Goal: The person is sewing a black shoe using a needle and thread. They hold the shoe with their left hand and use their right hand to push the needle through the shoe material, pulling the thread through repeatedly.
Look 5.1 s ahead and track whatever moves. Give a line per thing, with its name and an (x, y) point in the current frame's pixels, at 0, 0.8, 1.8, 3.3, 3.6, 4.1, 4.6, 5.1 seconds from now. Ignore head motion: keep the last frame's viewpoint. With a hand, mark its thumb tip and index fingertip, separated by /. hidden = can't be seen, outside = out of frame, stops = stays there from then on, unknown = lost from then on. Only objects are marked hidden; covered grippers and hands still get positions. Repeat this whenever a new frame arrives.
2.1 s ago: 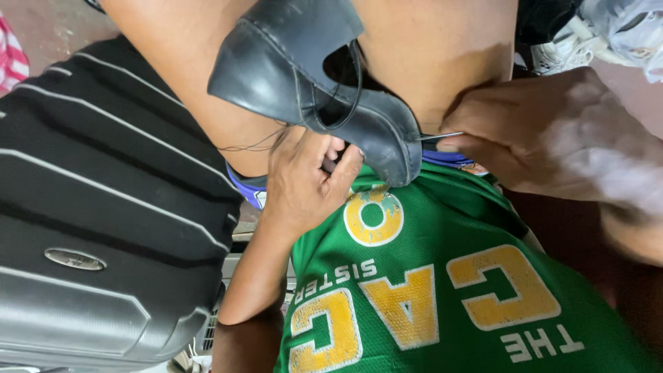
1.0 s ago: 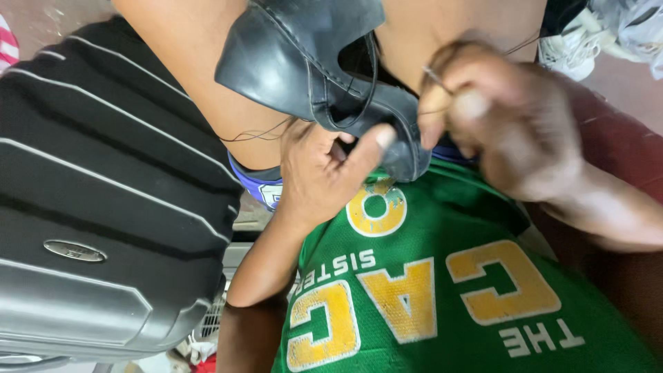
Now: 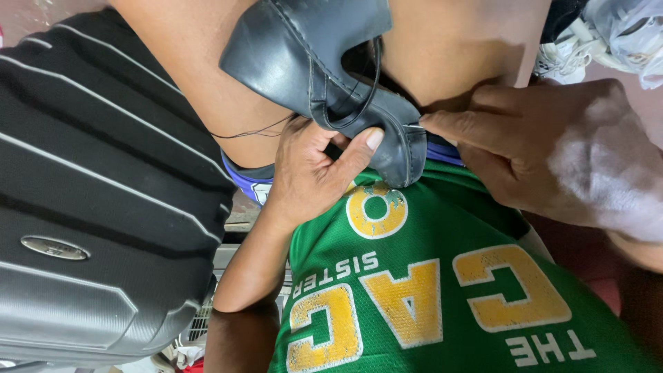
black leather shoe: (326, 83) (337, 88) (345, 80) (348, 76) (340, 73) (335, 73) (343, 81) (342, 77)
sewing awl with wooden handle: (423, 126) (431, 130) (463, 123) (473, 114) (437, 119) (432, 121) (461, 115) (532, 90)
black thread: (254, 133) (259, 135) (274, 133) (267, 133) (262, 134) (265, 139) (269, 135) (465, 107)
left hand: (379, 137)/(365, 138) (384, 150)/(381, 127) (211, 153)/(197, 153) (362, 153)/(356, 147) (325, 142)/(332, 146) (370, 145)/(355, 157) (384, 144)/(369, 157) (375, 157)/(362, 146)
right hand: (461, 145)/(436, 116) (465, 123)/(459, 113) (447, 124)/(461, 110) (448, 119)/(456, 104) (443, 122)/(452, 111) (447, 130)/(454, 112) (463, 140)/(497, 101) (484, 143)/(542, 107)

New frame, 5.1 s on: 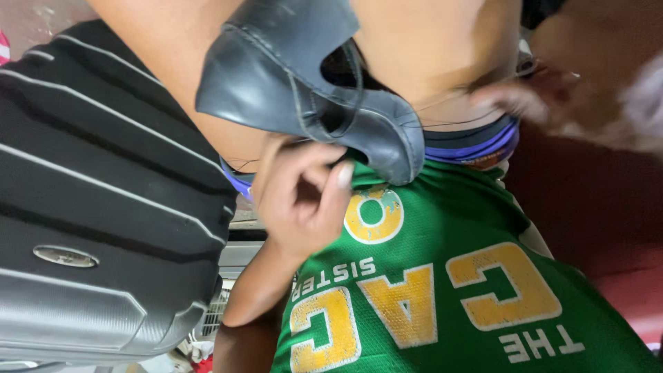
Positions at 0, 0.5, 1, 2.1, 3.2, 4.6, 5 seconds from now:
black leather shoe: (309, 88) (304, 82) (274, 93) (289, 94) (295, 82) (297, 97) (289, 89)
sewing awl with wooden handle: (513, 78) (448, 147) (479, 139) (475, 117) (425, 125) (397, 146) (373, 90)
black thread: (445, 102) (266, 159) (253, 156) (423, 119) (466, 71) (462, 72) (457, 59)
left hand: (351, 163)/(337, 154) (397, 141)/(400, 129) (403, 167)/(384, 94) (303, 179)/(304, 184) (289, 161)/(287, 158) (347, 157)/(325, 184) (368, 151)/(345, 138)
right hand: (469, 136)/(525, 94) (436, 175)/(456, 118) (442, 173)/(442, 153) (469, 126)/(445, 73) (391, 169)/(398, 67) (358, 141)/(390, 146) (380, 124)/(393, 130)

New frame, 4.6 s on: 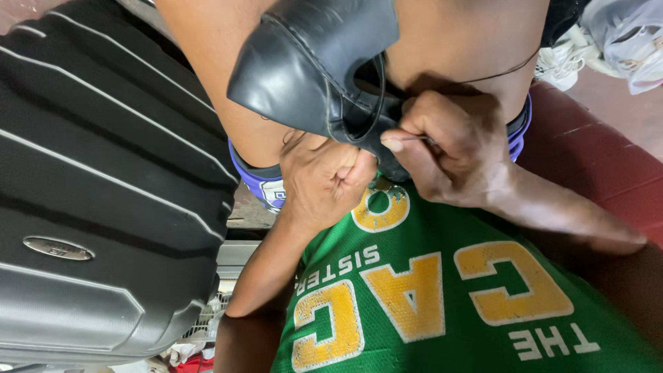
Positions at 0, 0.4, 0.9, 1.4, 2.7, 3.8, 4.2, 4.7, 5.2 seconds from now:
black leather shoe: (329, 83) (328, 72) (330, 71) (329, 78) (341, 78) (338, 71) (338, 78) (337, 74) (337, 83)
sewing awl with wooden handle: (427, 140) (412, 81) (421, 124) (416, 128) hidden (452, 106) (420, 122) (418, 119) (467, 102)
black thread: (497, 75) (502, 58) (520, 63) (517, 73) hidden (260, 124) (252, 121) (254, 116) (282, 126)
left hand: (368, 150)/(344, 175) (398, 142)/(377, 126) (375, 136)/(360, 140) (381, 140)/(370, 137) (386, 142)/(375, 124) (348, 142)/(345, 136) (329, 133)/(337, 148) (365, 143)/(353, 150) (374, 143)/(355, 159)
right hand: (390, 131)/(418, 139) (416, 115)/(425, 124) (464, 129)/(435, 110) (454, 138)/(435, 116) (425, 118)/(439, 114) (440, 114)/(444, 102) (435, 124)/(445, 113) (447, 127)/(440, 113) (443, 135)/(475, 93)

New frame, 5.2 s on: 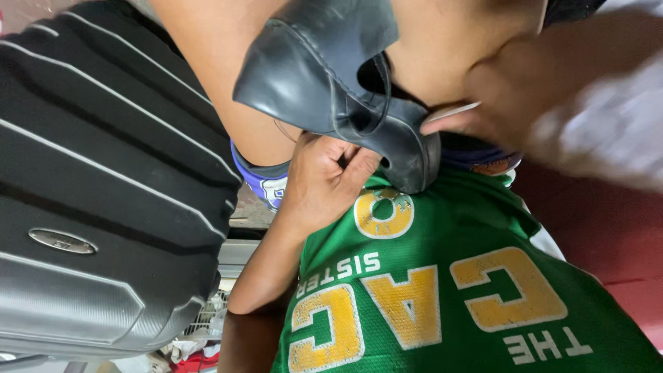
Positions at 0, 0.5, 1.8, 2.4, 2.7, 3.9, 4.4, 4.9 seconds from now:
black leather shoe: (340, 88) (329, 83) (320, 83) (315, 81) (331, 89) (339, 92) (347, 77) (340, 74)
sewing awl with wooden handle: (471, 107) (517, 95) (427, 144) (457, 144) (493, 128) (463, 123) (467, 116) (444, 120)
black thread: (285, 132) (452, 111) (395, 145) (469, 79) (458, 88) (453, 105) (517, 56) (274, 125)
left hand: (377, 147)/(358, 163) (399, 181)/(398, 175) (429, 172)/(411, 87) (426, 172)/(388, 85) (339, 163)/(336, 162) (362, 134)/(347, 121) (300, 155)/(269, 193) (289, 153)/(267, 159)
right hand: (447, 140)/(480, 97) (487, 134)/(538, 99) (416, 150)/(418, 130) (449, 132)/(437, 108) (477, 140)/(458, 99) (401, 161)/(418, 88) (403, 155)/(421, 89) (403, 162)/(418, 77)

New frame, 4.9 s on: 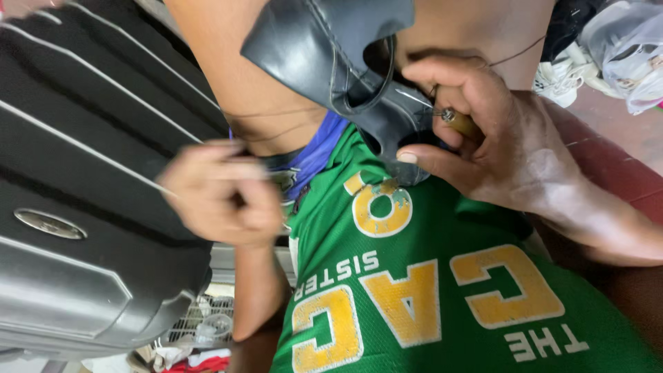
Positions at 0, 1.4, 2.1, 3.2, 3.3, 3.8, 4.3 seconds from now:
black leather shoe: (347, 67) (338, 73) (334, 81) (344, 88) (344, 90) (336, 87) (337, 79)
sewing awl with wooden handle: (450, 116) (421, 114) hidden (421, 123) (419, 124) hidden hidden
black thread: (280, 116) (264, 117) (222, 111) (240, 101) (239, 103) (234, 105) (237, 97)
left hand: (293, 146)/(271, 150) (372, 144)/(351, 163) (376, 138)/(363, 143) (370, 158)/(368, 140) (373, 155)/(370, 137) (373, 150)/(373, 127) (370, 145)/(359, 128)
right hand: (408, 158)/(425, 73) (388, 113)/(413, 122) (491, 89)/(480, 75) (481, 118)/(442, 95) (478, 112)/(443, 92) (430, 119)/(435, 113) (410, 121)/(425, 108)

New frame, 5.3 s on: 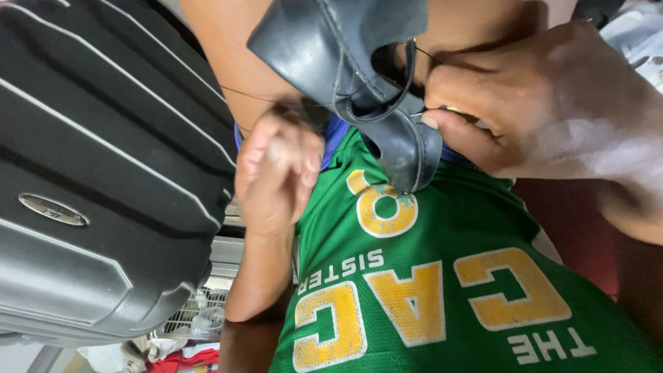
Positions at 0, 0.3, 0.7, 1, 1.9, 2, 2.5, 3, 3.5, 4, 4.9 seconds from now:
black leather shoe: (352, 73) (352, 82) (358, 78) (359, 86) (339, 64) (330, 65) (315, 91) (315, 87) (329, 76) (335, 70) (357, 72)
sewing awl with wooden handle: (451, 110) (420, 122) hidden hidden (521, 100) (516, 103) (457, 158) (513, 159) (480, 149) (452, 141) (471, 115)
black thread: (259, 98) (257, 106) (258, 102) (256, 113) (447, 111) (455, 119) (265, 142) (262, 138) (459, 84) (478, 68) (459, 100)
left hand: (276, 145)/(294, 151) (362, 134)/(368, 121) (370, 135)/(361, 135) (381, 139)/(370, 145) (432, 152)/(423, 144) (442, 140)/(437, 117) (368, 164)/(366, 160) (392, 180)/(391, 124) (429, 175)/(400, 70) (427, 164)/(396, 78) (326, 127)/(308, 159)
right hand: (441, 118)/(460, 108) (432, 129)/(452, 112) (458, 124)/(457, 114) (442, 135)/(498, 103) (489, 130)/(540, 108) (488, 131)/(534, 104) (410, 166)/(413, 111) (474, 182)/(473, 171) (462, 129)/(456, 113) (470, 139)/(459, 105) (403, 151)/(434, 82)

